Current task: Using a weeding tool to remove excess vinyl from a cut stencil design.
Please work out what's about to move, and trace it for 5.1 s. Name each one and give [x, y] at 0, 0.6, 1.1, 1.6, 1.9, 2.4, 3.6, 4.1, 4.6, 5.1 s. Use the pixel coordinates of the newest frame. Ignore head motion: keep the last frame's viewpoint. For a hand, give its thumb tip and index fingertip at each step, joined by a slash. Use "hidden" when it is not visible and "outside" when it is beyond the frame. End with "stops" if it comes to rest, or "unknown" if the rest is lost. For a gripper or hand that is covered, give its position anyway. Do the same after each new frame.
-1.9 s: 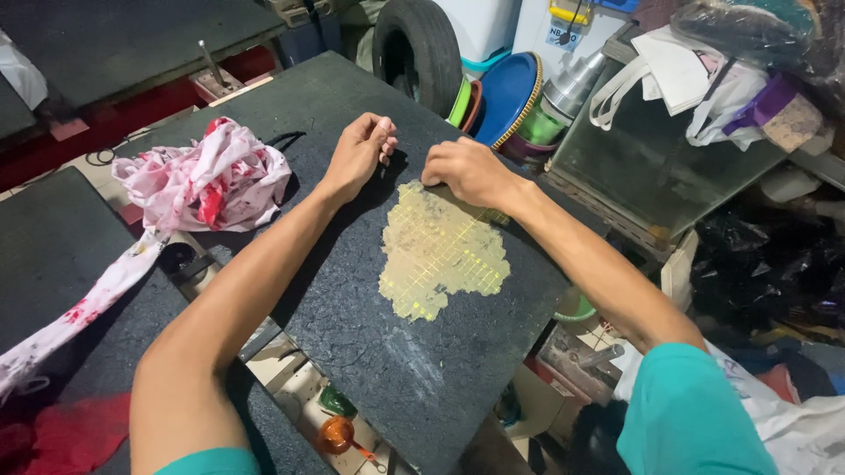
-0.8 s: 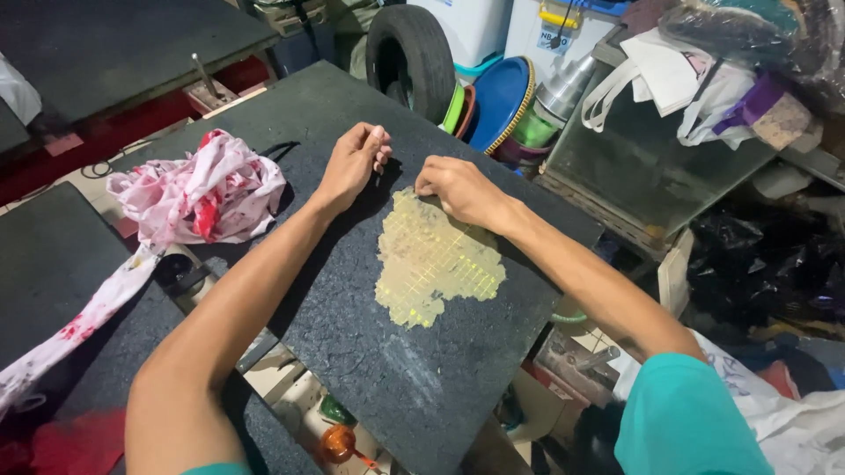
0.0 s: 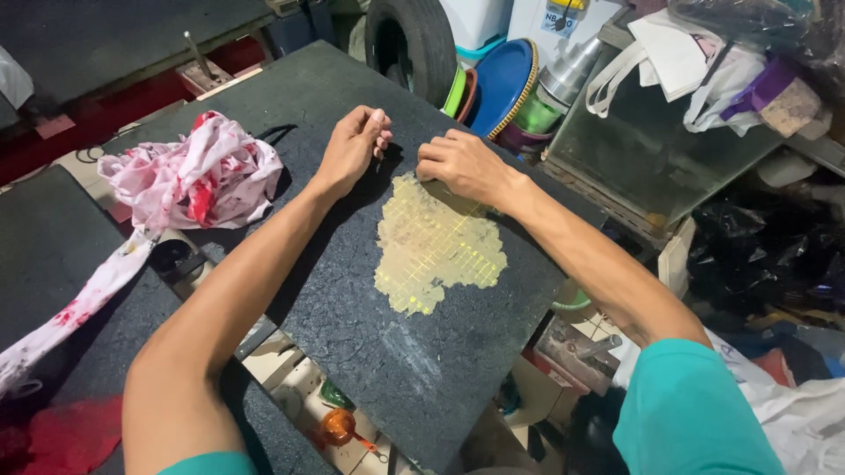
left hand: [379, 110]/[389, 124] [380, 110]/[390, 125] [383, 111]/[391, 126] [387, 115]/[394, 129] [389, 117]/[394, 130] [392, 119]/[396, 131] [434, 172]/[424, 167] [433, 166]/[421, 167] [406, 130]/[409, 134] [389, 119]/[396, 123]
right hand: [416, 165]/[431, 171] [433, 168]/[431, 177] [425, 159]/[441, 170] [433, 168]/[434, 174] [426, 184]/[428, 175] [426, 167]/[431, 172] [451, 138]/[452, 134] [437, 179]/[436, 168] [426, 183]/[426, 172] [423, 170]/[427, 173]

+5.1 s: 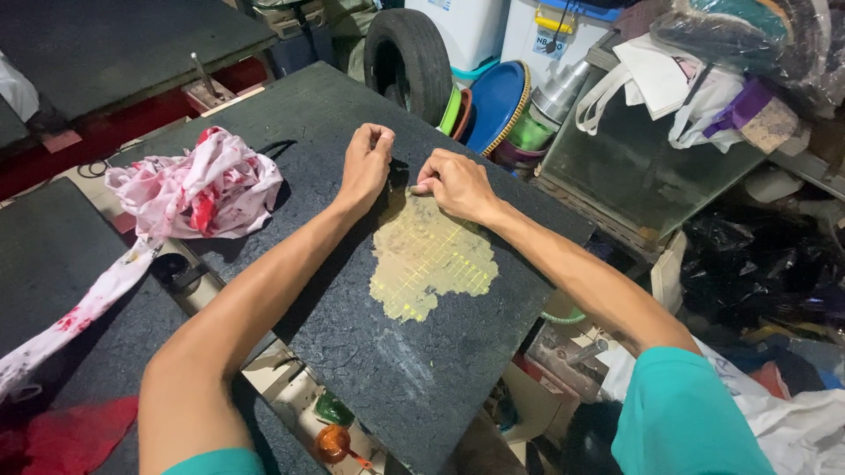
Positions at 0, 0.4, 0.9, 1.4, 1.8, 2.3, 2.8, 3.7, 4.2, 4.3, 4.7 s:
left hand: [384, 135]/[392, 139] [386, 135]/[391, 138] [430, 175]/[431, 167] [436, 169]/[435, 169] [395, 138]/[400, 129] [397, 141]/[399, 131] [397, 143]/[400, 134] stops
right hand: [417, 184]/[421, 186] [417, 171]/[418, 176] [433, 150]/[433, 153] [424, 175]/[436, 164] [432, 181]/[429, 181] [426, 178]/[439, 183] [431, 179]/[436, 184] [420, 180]/[434, 185] [427, 161]/[430, 178] [423, 190]/[429, 172] [422, 183]/[434, 183]

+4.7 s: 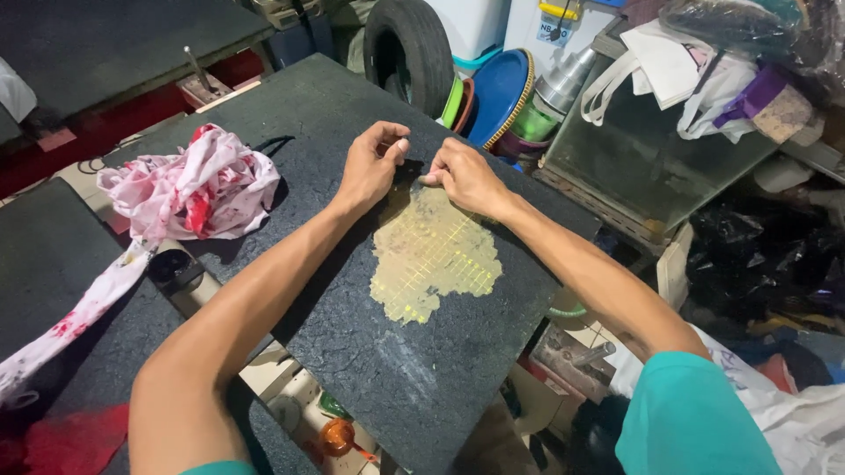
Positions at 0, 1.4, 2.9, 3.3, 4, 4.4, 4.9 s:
right hand: [424, 178]/[437, 178] [432, 175]/[446, 177] [450, 183]/[452, 183] [447, 175]/[458, 180] [437, 178]/[446, 179] [438, 172]/[450, 177] [433, 186]/[440, 177]

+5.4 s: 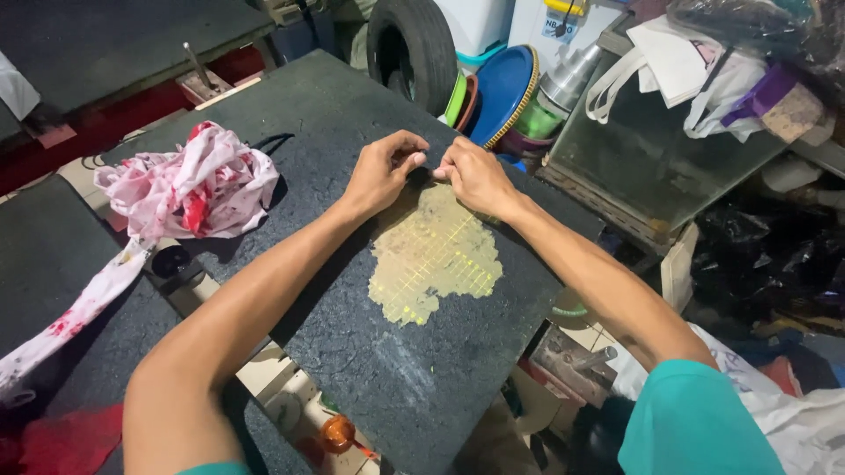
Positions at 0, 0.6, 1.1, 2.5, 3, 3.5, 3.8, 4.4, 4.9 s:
left hand: [423, 154]/[426, 145] [439, 185]/[448, 174] [437, 184]/[443, 172] [425, 163]/[423, 157] [404, 137]/[401, 139] [405, 148]/[405, 141] [411, 156]/[411, 147] stops

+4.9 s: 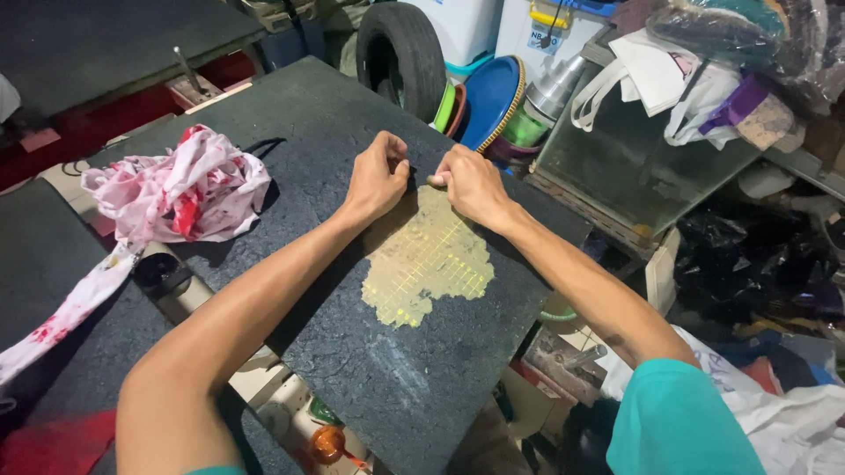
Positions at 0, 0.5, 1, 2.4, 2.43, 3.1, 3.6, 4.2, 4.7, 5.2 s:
left hand: [404, 165]/[403, 151] [402, 164]/[402, 150] [403, 164]/[402, 152] [408, 167]/[408, 156] [409, 167]/[408, 156] [413, 171]/[411, 160] [433, 183]/[430, 175] [433, 170]/[427, 169] [387, 117]/[389, 124] [398, 123]/[398, 131]
right hand: [433, 176]/[441, 181] [431, 185]/[437, 180] [435, 171]/[442, 177] [436, 183]/[439, 177] [436, 183]/[438, 173] [430, 170]/[436, 173] [450, 156]/[460, 142] [440, 183]/[441, 167] [430, 188]/[428, 172] [438, 127]/[444, 122]

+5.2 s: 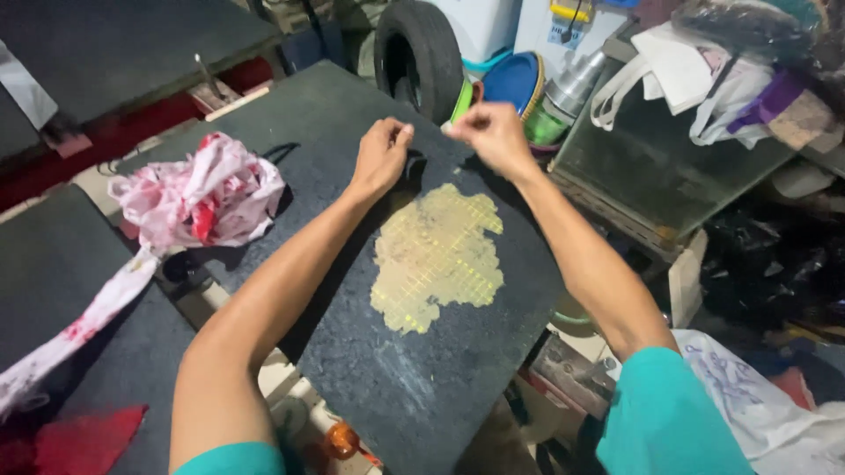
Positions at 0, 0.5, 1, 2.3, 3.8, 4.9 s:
left hand: [408, 127]/[408, 135] [445, 160]/[446, 153] [466, 184]/[465, 186] [445, 184]/[440, 179] [451, 182]/[447, 180] [455, 174]/[449, 174]
right hand: [448, 131]/[453, 126] [470, 165]/[469, 164] [510, 204]/[513, 193] [455, 179]/[464, 184] [465, 179]/[470, 185] [461, 184]/[463, 182]

